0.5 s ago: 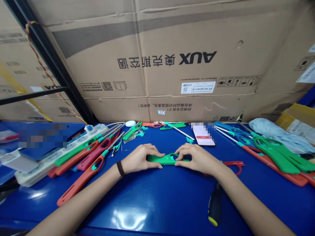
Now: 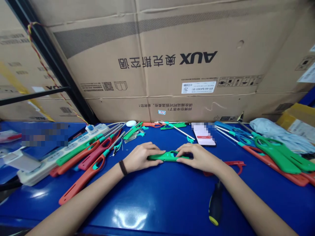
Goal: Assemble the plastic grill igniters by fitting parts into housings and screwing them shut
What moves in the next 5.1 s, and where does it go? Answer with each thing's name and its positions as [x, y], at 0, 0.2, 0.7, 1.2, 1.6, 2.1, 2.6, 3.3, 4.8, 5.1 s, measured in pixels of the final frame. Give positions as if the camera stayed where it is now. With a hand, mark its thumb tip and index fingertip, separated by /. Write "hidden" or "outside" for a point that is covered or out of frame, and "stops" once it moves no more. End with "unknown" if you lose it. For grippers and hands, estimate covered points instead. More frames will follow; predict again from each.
green igniter housing cover: [169, 156] [169, 156] [169, 155] [170, 153] [169, 151] [169, 150] [169, 152] [169, 145] [168, 140] [168, 140]
green igniter body with internal parts and metal tube: [170, 159] [170, 159] [171, 159] [171, 156] [171, 154] [170, 154] [170, 156] [171, 148] [169, 144] [170, 144]
left hand: [162, 163]/[166, 153] [161, 162]/[166, 153] [162, 164]/[166, 153] [161, 160]/[165, 152] [162, 159]/[163, 150] [161, 157]/[162, 151] [162, 158]/[164, 151] [157, 148]/[159, 141] [152, 144]/[157, 137] [155, 146]/[157, 139]
right hand: [178, 161]/[176, 160] [178, 159]/[176, 160] [178, 159]/[177, 160] [180, 157]/[174, 153] [180, 154]/[173, 149] [178, 155]/[172, 148] [178, 159]/[172, 152] [182, 149]/[182, 150] [185, 145]/[182, 146] [182, 148]/[182, 142]

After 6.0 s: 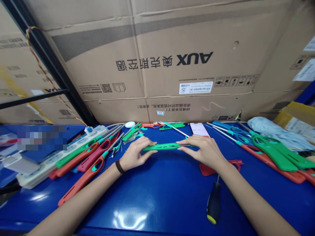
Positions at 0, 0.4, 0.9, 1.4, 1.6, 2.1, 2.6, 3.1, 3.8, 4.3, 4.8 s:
green igniter housing cover: [165, 146] [169, 147] [170, 156] [171, 152] [174, 143] [178, 142] stops
green igniter body with internal parts and metal tube: [167, 148] [170, 150] [171, 160] [171, 159] [171, 157] stops
left hand: [156, 151]/[157, 147] [160, 154]/[162, 146] [164, 164]/[169, 152] [167, 164]/[168, 147] [162, 165]/[160, 137] [142, 163]/[148, 146] [164, 161]/[167, 155] [163, 160]/[167, 158] stops
right hand: [181, 148]/[178, 144] [182, 149]/[181, 147] [177, 165]/[178, 153] [177, 154]/[177, 153] [182, 146]/[182, 145] [178, 162]/[179, 160] [179, 156]/[179, 158] [181, 160]/[179, 158] [183, 162]/[179, 161] [183, 159]/[180, 159] [179, 160]/[177, 159]

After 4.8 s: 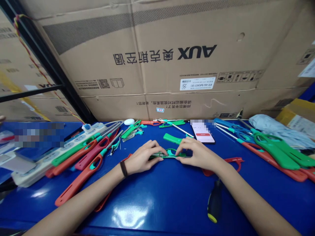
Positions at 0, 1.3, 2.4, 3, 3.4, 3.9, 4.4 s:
right hand: [179, 158]/[177, 157] [179, 156]/[177, 158] [181, 158]/[180, 160] [175, 153]/[175, 156] [175, 153]/[174, 155] [177, 153]/[175, 155] [179, 152]/[177, 154]

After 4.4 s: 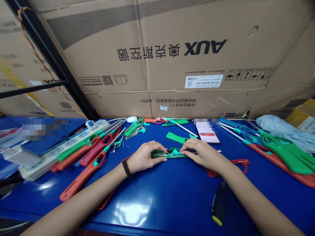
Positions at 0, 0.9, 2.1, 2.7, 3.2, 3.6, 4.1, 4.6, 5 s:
left hand: [167, 160]/[168, 154] [168, 161]/[170, 152] [165, 160]/[172, 159] [166, 165]/[176, 164] [165, 163]/[176, 162] stops
right hand: [183, 151]/[180, 153] [181, 152]/[178, 154] [182, 155]/[178, 158] [186, 161]/[183, 166] [186, 160]/[183, 163] [185, 158]/[183, 162] [183, 157]/[182, 161] [182, 158]/[181, 162] [183, 158]/[183, 164]

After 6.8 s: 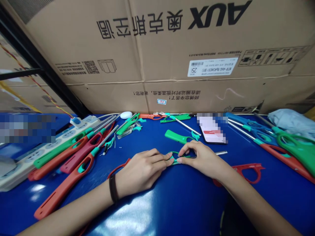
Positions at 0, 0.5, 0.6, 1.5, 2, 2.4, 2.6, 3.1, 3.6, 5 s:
left hand: [165, 169]/[176, 163] [161, 166]/[170, 164] [161, 166]/[172, 163] stops
right hand: [178, 158]/[180, 157] [181, 161]/[181, 160] [182, 160]/[181, 160] [187, 159]/[182, 158] [189, 154]/[186, 154] [189, 157]/[188, 155] [190, 155]/[188, 155] [190, 155]/[187, 155] [190, 152]/[186, 154] [191, 158]/[182, 158]

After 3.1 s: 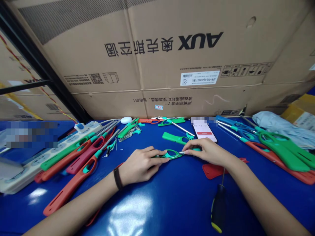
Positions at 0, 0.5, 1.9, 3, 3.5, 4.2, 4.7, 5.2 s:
green igniter housing cover: [178, 140] [178, 140] [178, 140] [178, 140] [178, 140] [180, 140] [165, 141] [155, 131]
left hand: [160, 164]/[171, 160] [160, 164]/[171, 160] [160, 164]/[171, 161] [148, 168]/[157, 154] [148, 164]/[157, 160] [164, 140]/[169, 136] [160, 146]/[161, 139] [154, 137]/[156, 129]
right hand: [185, 152]/[183, 153] [184, 150]/[182, 152] [186, 156]/[178, 157] [185, 150]/[177, 147] [175, 157]/[170, 153] [195, 132]/[190, 127] [194, 133]/[186, 130] [184, 142]/[178, 134]

